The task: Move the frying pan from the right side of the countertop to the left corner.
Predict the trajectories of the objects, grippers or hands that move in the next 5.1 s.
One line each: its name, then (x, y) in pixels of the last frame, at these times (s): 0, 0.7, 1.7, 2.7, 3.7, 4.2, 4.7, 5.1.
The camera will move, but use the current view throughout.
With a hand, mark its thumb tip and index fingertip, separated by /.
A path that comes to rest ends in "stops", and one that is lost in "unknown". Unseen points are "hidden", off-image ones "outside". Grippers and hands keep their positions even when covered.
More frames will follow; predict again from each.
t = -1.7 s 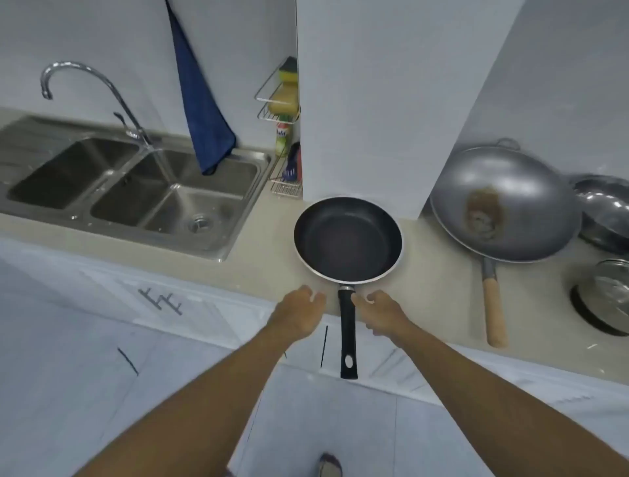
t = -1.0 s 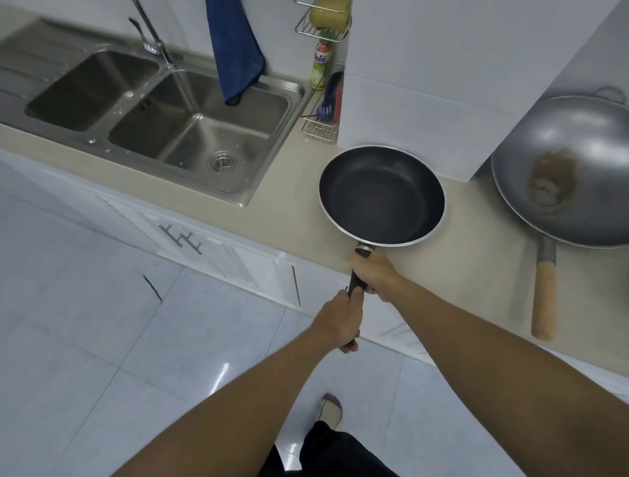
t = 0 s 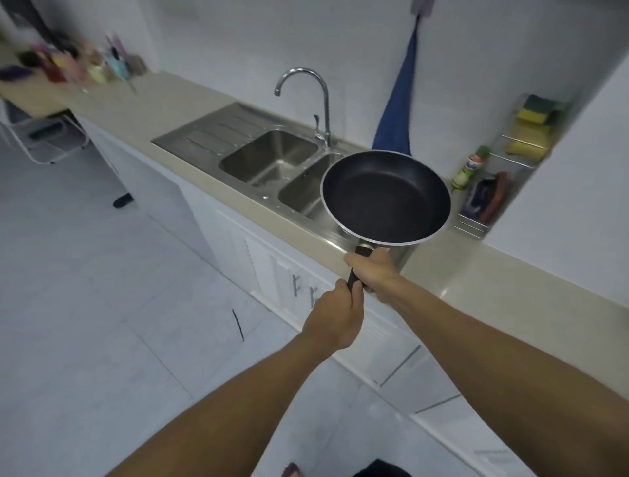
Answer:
black frying pan: (385, 199) (250, 115) (124, 70) (95, 52) (100, 54) (114, 55) (121, 53) (124, 53)
left hand: (359, 281)/(354, 302) (245, 186)/(248, 208) (128, 124)/(133, 144) (99, 91)/(104, 106) (94, 88)/(93, 99) (103, 88)/(103, 100) (109, 88)/(108, 98) (109, 87)/(111, 96)
right hand: (348, 263)/(354, 268) (241, 180)/(248, 184) (130, 123)/(134, 127) (103, 95)/(106, 99) (104, 93)/(104, 95) (112, 90)/(115, 96) (118, 86)/(120, 92) (121, 85)/(126, 94)

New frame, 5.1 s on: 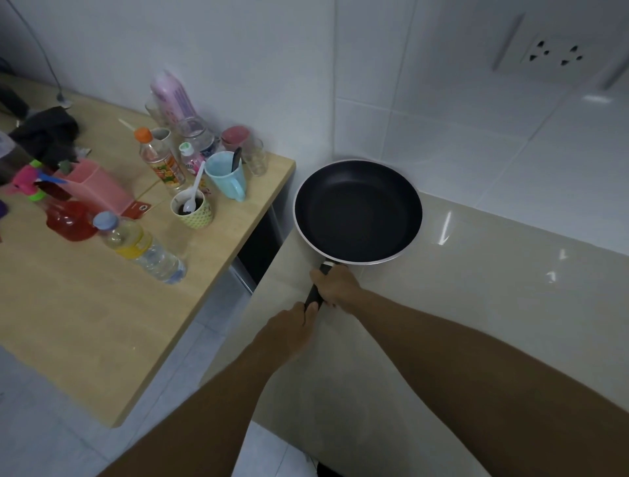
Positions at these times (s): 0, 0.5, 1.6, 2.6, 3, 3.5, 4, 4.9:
black frying pan: (358, 212) (350, 210) (341, 210) stops
left hand: (312, 305)/(304, 314) (310, 301)/(305, 322) outside unknown
right hand: (313, 271)/(322, 282) (308, 270)/(316, 286) outside unknown

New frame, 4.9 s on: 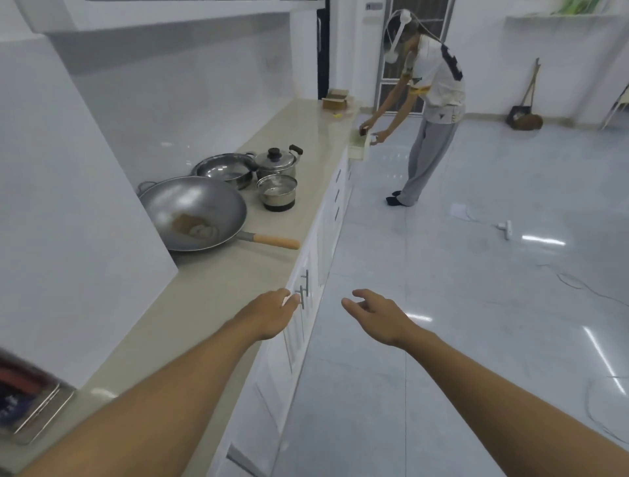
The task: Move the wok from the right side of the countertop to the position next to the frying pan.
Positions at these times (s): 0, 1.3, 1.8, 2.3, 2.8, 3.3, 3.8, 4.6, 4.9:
steel wok with wooden handle: (192, 213) (192, 213) (199, 208) (205, 204) (222, 197) (233, 229) (188, 333) outside hidden
left hand: (296, 292)/(290, 295) (247, 233)/(243, 248) (264, 234)/(274, 246) (259, 241)/(265, 253) (279, 246)/(284, 259) (330, 297)/(337, 315) (355, 379)/(363, 400) outside outside
right hand: (345, 299)/(353, 292) (260, 217)/(262, 222) (240, 242)/(248, 249) (237, 247)/(245, 249) (254, 247)/(262, 250) (290, 298)/(290, 302) (305, 398)/(319, 391) outside outside

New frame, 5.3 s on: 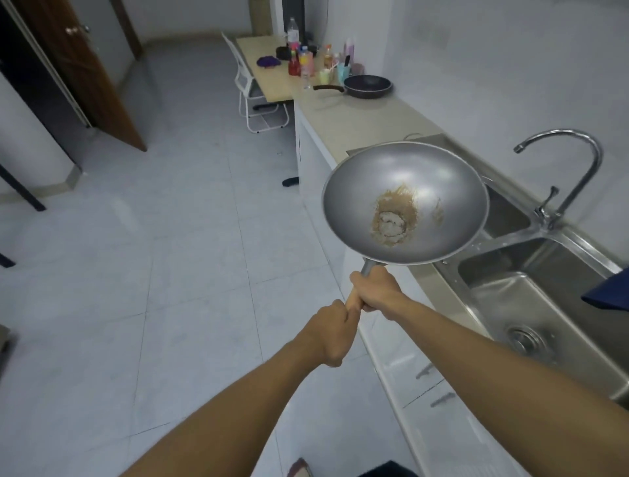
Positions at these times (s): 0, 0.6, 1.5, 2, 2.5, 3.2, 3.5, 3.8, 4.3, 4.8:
steel wok with wooden handle: (405, 203) (374, 124) (346, 80) (356, 72) (360, 73) (368, 74) (370, 75) (371, 77) (372, 82) (371, 83)
left hand: (347, 319)/(345, 319) (330, 200)/(324, 208) (311, 122)/(306, 134) (318, 113)/(318, 116) (323, 106)/(322, 111) (324, 93)/(318, 100) (325, 85)/(321, 87) (331, 75)/(329, 77) (337, 73)/(344, 72) (340, 75)/(346, 74)
right hand: (357, 278)/(363, 290) (338, 185)/(336, 198) (319, 122)/(317, 129) (330, 107)/(326, 115) (334, 104)/(330, 108) (335, 96)/(337, 102) (343, 90)/(342, 93) (344, 88)/(346, 86) (352, 87)/(358, 84) (351, 87)/(360, 84)

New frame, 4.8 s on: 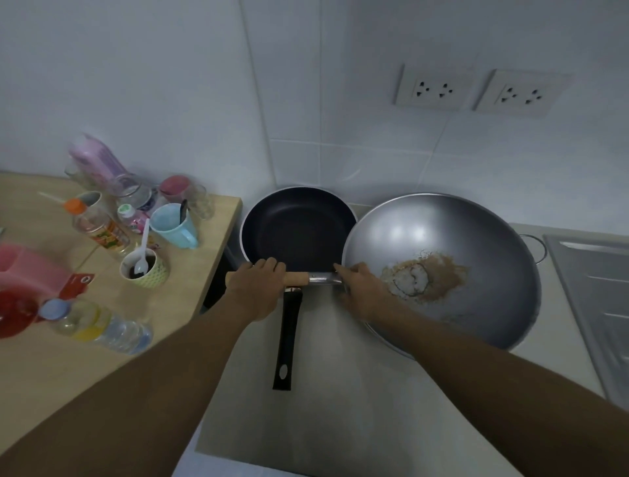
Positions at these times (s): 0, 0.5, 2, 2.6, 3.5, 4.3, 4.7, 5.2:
steel wok with wooden handle: (441, 276) (445, 264) stops
left hand: (279, 286)/(281, 270) (343, 259)/(335, 236) outside outside unknown
right hand: (339, 291)/(337, 262) (382, 263)/(392, 250) outside unknown

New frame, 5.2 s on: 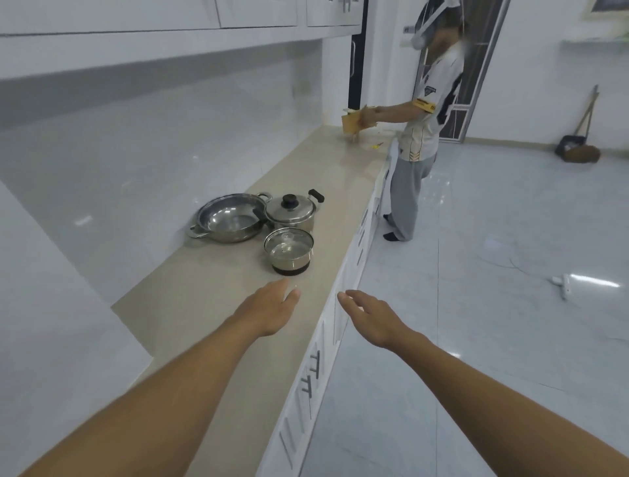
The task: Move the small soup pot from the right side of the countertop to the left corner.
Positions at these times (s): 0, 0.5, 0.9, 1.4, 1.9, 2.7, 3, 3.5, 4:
small steel soup pot: (289, 251) (289, 251) (289, 251) (289, 247) (284, 254) (192, 353) outside outside hidden
left hand: (296, 289)/(288, 287) (280, 248)/(278, 245) (278, 235)/(272, 232) (278, 239)/(272, 234) (273, 246)/(264, 240) (172, 355)/(145, 345) outside unknown
right hand: (341, 293)/(346, 290) (314, 240)/(318, 241) (304, 228)/(305, 225) (295, 233)/(293, 229) (290, 238)/(287, 231) (197, 323)/(184, 311) (111, 447)/(86, 428) outside unknown

